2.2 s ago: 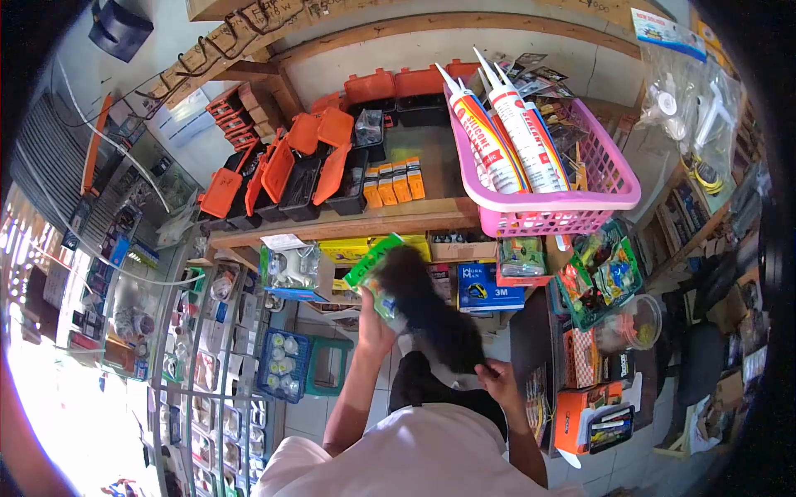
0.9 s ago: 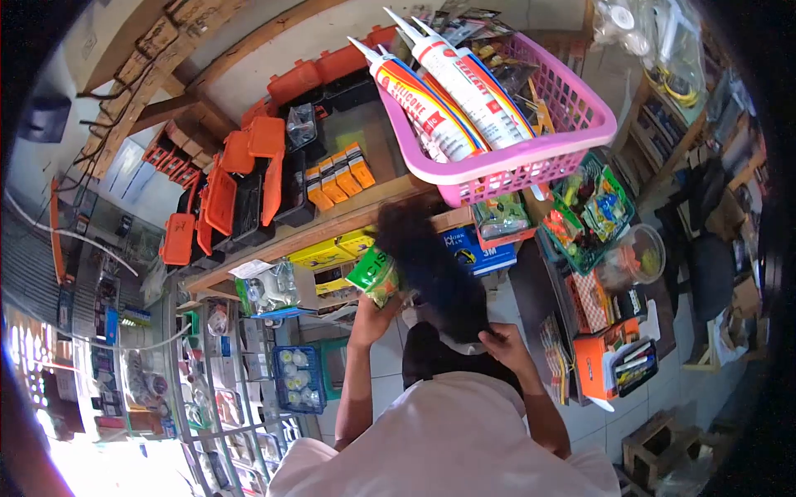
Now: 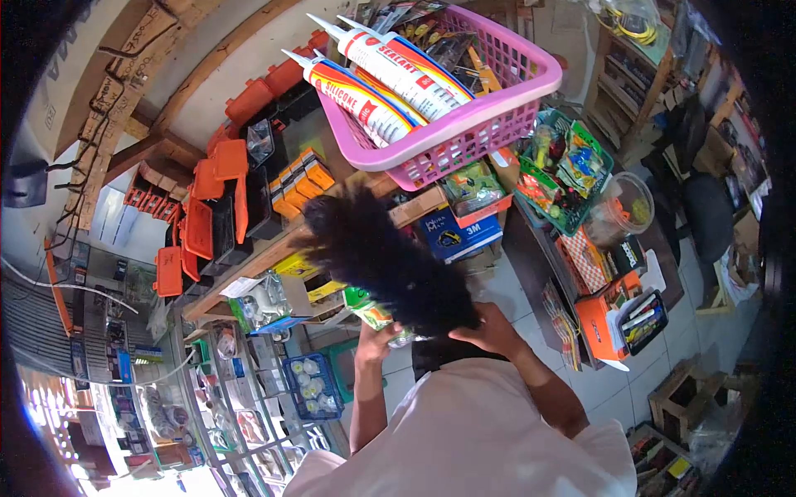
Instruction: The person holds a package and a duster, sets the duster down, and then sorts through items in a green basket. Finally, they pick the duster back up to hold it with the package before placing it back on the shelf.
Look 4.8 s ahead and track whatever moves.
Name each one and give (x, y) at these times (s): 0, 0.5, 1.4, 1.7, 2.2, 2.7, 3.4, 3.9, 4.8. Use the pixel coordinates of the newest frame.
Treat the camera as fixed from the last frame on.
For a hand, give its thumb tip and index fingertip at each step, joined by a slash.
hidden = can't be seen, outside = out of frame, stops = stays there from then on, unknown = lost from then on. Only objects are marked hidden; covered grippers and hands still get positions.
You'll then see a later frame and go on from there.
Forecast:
black feather duster with pink handle: (392, 267) (363, 300) (296, 315) (290, 336) (397, 346) (397, 319) (392, 277) (384, 287) (417, 281)
green CISAL package with blue and yellow parts: (373, 313) (386, 343) (373, 306) (369, 292) (317, 285) (316, 284) (326, 280) (334, 282) (349, 284)
left hand: (395, 329)/(385, 298) (386, 328)/(376, 302) (378, 325)/(385, 304) (348, 333)/(371, 303) (302, 310)/(322, 280) (303, 310)/(321, 280) (308, 298)/(326, 272) (325, 296)/(345, 273) (330, 292)/(348, 271)
right hand: (451, 333)/(451, 308) (436, 339)/(433, 309) (388, 323)/(394, 307) (375, 347)/(380, 332) (474, 354)/(480, 354) (470, 350)/(488, 351) (453, 330)/(471, 337) (450, 328)/(462, 338) (477, 325)/(483, 329)

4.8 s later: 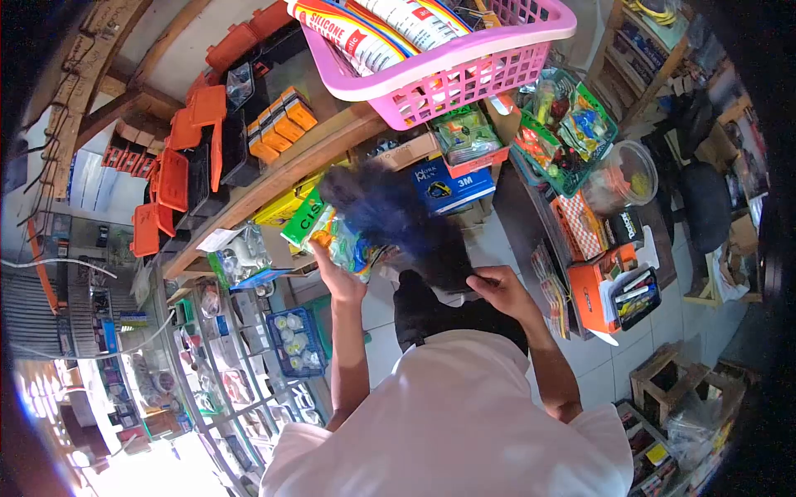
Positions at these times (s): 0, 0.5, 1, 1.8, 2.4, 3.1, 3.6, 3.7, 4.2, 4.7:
black feather duster with pink handle: (404, 230) (393, 251) (397, 264) (368, 248) (359, 245) (334, 124) stops
green CISAL package with blue and yellow parts: (330, 232) (319, 222) (323, 210) (324, 197) (298, 243) (361, 242) (384, 211) (392, 191) (458, 196) (447, 135)
left hand: (309, 241)/(329, 218) (307, 242)/(326, 215) (300, 232)/(325, 201) (291, 251)/(315, 218) (276, 254)/(293, 228) (367, 269)/(363, 256) (390, 224)/(390, 213) (395, 223)/(388, 206) (444, 204)/(444, 179) (453, 174)/(443, 150)
right hand: (468, 282)/(474, 286) (469, 283)/(470, 286) (470, 291)/(474, 293) (443, 277)/(456, 284) (435, 279)/(450, 290) (342, 138)/(356, 131) (357, 145)/(367, 143) (406, 167)/(420, 151) (469, 216)/(461, 201) (453, 138)/(465, 115)

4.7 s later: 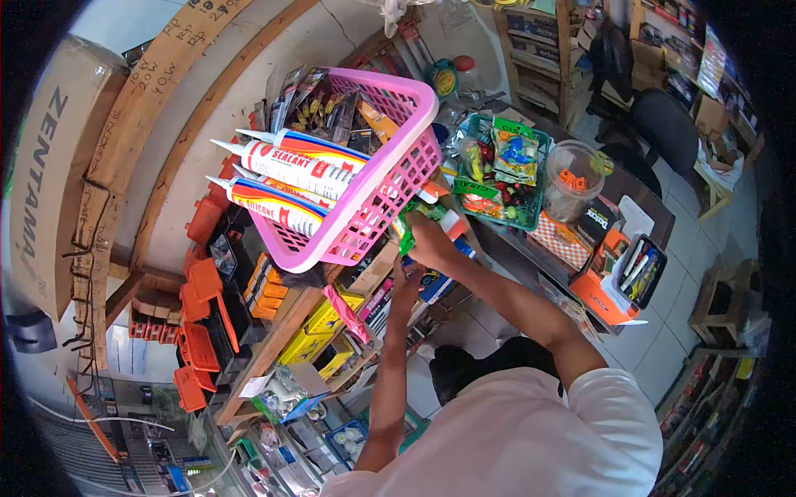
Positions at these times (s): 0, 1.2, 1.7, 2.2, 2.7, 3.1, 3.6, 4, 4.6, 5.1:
black feather duster with pink handle: (308, 276) (308, 276) (308, 276) (308, 276) (308, 276) (288, 258) (367, 319) (396, 364) (406, 354) (396, 363)
green CISAL package with blue and yellow parts: (405, 234) (421, 229) stops
green CISAL package with orange parts: (479, 199) (479, 199) (479, 199) (497, 188) (423, 343) (369, 378) (315, 367) (312, 348) (312, 364) (306, 368)
left hand: (421, 268)/(405, 251) (430, 351)/(425, 341) (427, 447)/(423, 448) (404, 381)/(406, 375) (408, 358)/(433, 339) (361, 391)/(370, 369) (304, 388)/(313, 362) (295, 376)/(311, 344) (294, 388)/(305, 356) (289, 392)/(302, 358)
right hand: (405, 241)/(405, 217) (422, 266)/(413, 225) (501, 204)/(506, 194) (510, 195)/(515, 198) (430, 325)/(429, 320) (337, 290)/(329, 300) (454, 376)/(449, 368) (481, 376)/(487, 375) (482, 378)/(499, 382) (474, 378)/(492, 384)

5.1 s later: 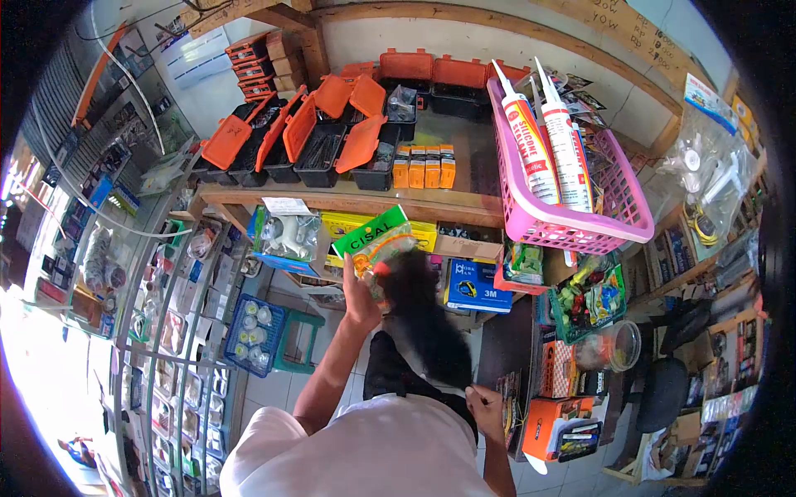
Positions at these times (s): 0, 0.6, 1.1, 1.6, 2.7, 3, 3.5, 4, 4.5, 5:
black feather duster with pink handle: (428, 323) (427, 304) (448, 301) (453, 301) (459, 313) (454, 320) (466, 312) (458, 304) (434, 319) (451, 323)
green CISAL package with orange parts: (377, 251) (381, 270) (396, 279) (392, 268) (385, 256) (396, 254) (404, 260) (419, 298) (425, 350) (426, 362)
left hand: (345, 253)/(384, 242) (356, 271)/(385, 260) (368, 272)/(397, 267) (362, 266)/(392, 258) (352, 259)/(387, 245) (365, 258)/(401, 246) (375, 260)/(409, 251) (400, 280)/(433, 276) (400, 331)/(413, 325) (424, 334)/(434, 337)
right hand: (468, 390)/(473, 406) (462, 378)/(467, 396) (468, 379)/(471, 397) (478, 378)/(482, 395) (480, 384)/(484, 399) (483, 388)/(488, 403) (487, 385)/(491, 401) (493, 373)/(499, 391) (491, 374)/(501, 388) (504, 375)/(515, 390)

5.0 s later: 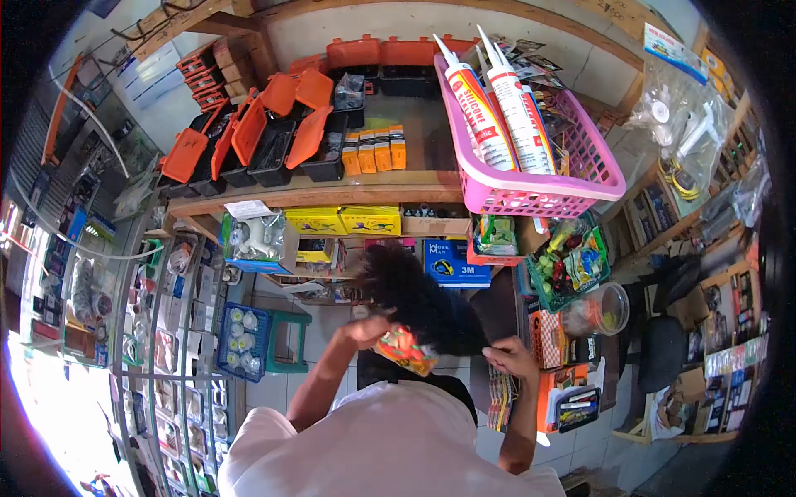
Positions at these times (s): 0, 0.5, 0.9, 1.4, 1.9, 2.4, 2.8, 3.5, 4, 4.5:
black feather duster with pink handle: (423, 304) (429, 269) (382, 297) (401, 298) (396, 321) (388, 326) (405, 299) (389, 293) (378, 305) (373, 316)
green CISAL package with orange parts: (405, 347) (404, 315) (382, 295) (354, 268) (345, 251) (347, 250) (354, 262) (379, 246) (389, 259) (371, 250)
left hand: (398, 319)/(410, 320) (377, 289)/(421, 291) (403, 306)/(422, 300) (342, 280)/(380, 265) (319, 266)/(349, 247) (313, 271)/(345, 247) (327, 271)/(360, 255) (359, 287)/(377, 275) (352, 274)/(381, 268) (326, 264)/(363, 250)
right hand: (485, 351)/(499, 366) (435, 353)/(448, 350) (437, 340)/(443, 342) (439, 370)/(444, 368) (445, 373)/(456, 381) (448, 370)/(461, 377) (454, 359)/(462, 373) (441, 353)/(450, 363) (431, 359)/(436, 367) (428, 364)/(433, 372)

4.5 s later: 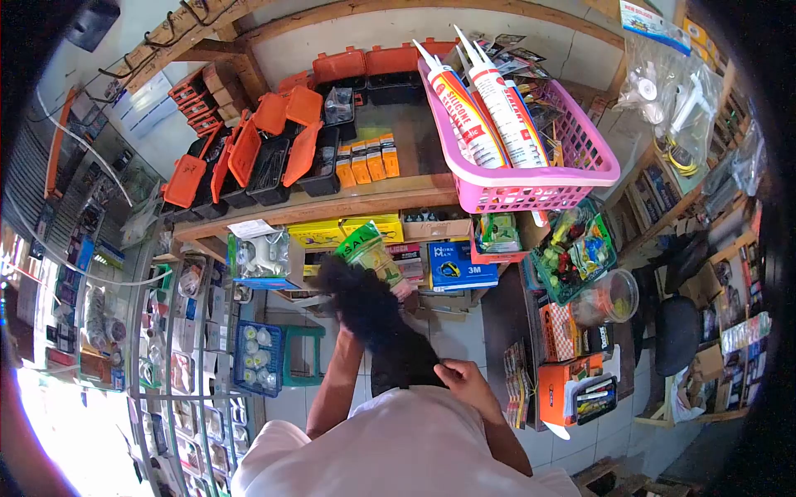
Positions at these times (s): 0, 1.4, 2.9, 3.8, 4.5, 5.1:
black feather duster with pink handle: (381, 323) (383, 278) (410, 179) stops
green CISAL package with orange parts: (372, 258) (341, 291) (497, 254) (504, 226) stops
left hand: (330, 276)/(365, 259) (335, 279)/(345, 265) (485, 254)/(496, 253) (506, 235)/(505, 210) (523, 263)/(513, 236) (535, 252)/(530, 230)
right hand: (437, 366)/(444, 374) (442, 347)/(448, 360) (532, 327)/(547, 305) (561, 272)/(564, 266) (573, 241)/(596, 243) (590, 239)/(603, 245)

